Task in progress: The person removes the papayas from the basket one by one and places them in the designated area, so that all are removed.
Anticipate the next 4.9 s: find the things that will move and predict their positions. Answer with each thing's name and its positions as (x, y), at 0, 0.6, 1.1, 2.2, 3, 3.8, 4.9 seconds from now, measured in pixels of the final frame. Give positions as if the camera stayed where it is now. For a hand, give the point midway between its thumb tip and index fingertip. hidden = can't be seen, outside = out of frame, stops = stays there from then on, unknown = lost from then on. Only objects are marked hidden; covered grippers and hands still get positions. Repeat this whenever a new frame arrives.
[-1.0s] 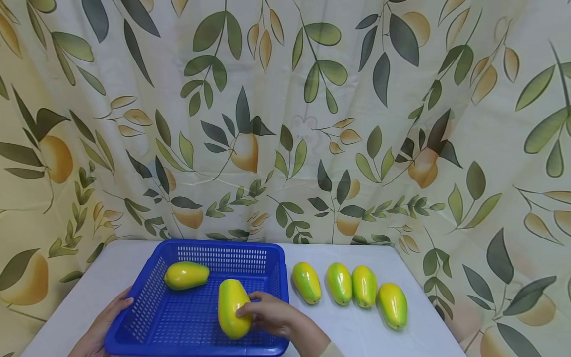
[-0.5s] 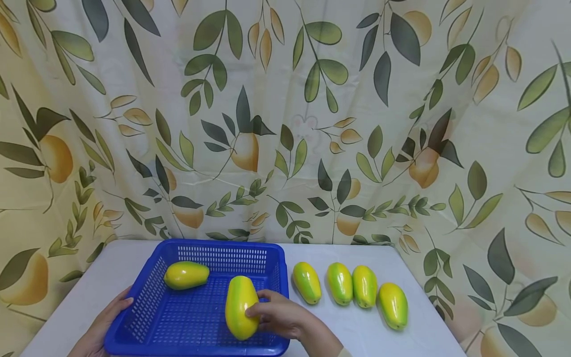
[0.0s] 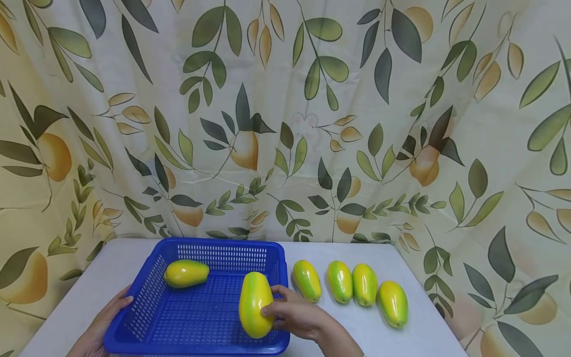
yellow-green papaya: (256, 304) (278, 304) (293, 306) (312, 318) (321, 324) stops
right hand: (274, 300) (296, 299) (310, 302) (329, 316) (336, 324) stops

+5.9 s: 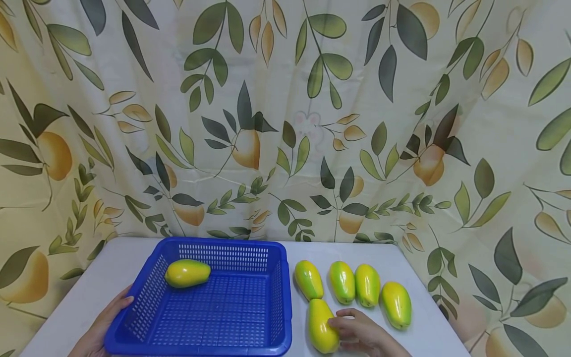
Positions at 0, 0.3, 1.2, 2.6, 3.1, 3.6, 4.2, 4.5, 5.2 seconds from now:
yellow-green papaya: (187, 274) (187, 274) (187, 274) (184, 273) (184, 274) (184, 275) (179, 284) (182, 289) (187, 296)
right hand: (343, 316) (344, 304) (242, 241) (195, 267) (196, 272) (196, 274) (191, 284) (193, 288) (199, 294)

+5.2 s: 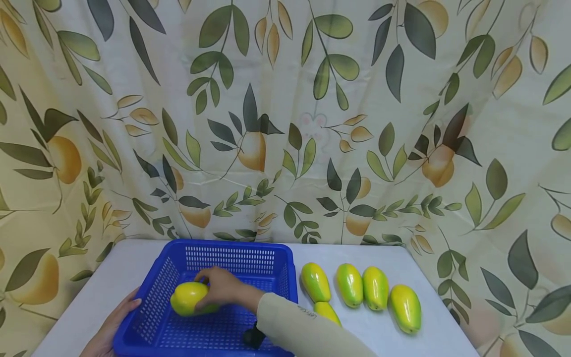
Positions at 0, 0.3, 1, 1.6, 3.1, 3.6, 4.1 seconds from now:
yellow-green papaya: (194, 298) (196, 300) (198, 305) (205, 304) (238, 305) (258, 301) (278, 295)
right hand: (205, 297) (208, 297) (212, 300) (221, 297) (255, 298) (275, 290) (296, 285)

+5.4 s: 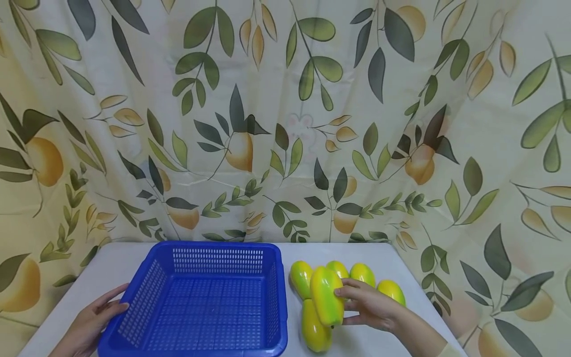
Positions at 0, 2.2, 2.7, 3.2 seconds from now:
yellow-green papaya: (327, 296) hidden (346, 327) (343, 328)

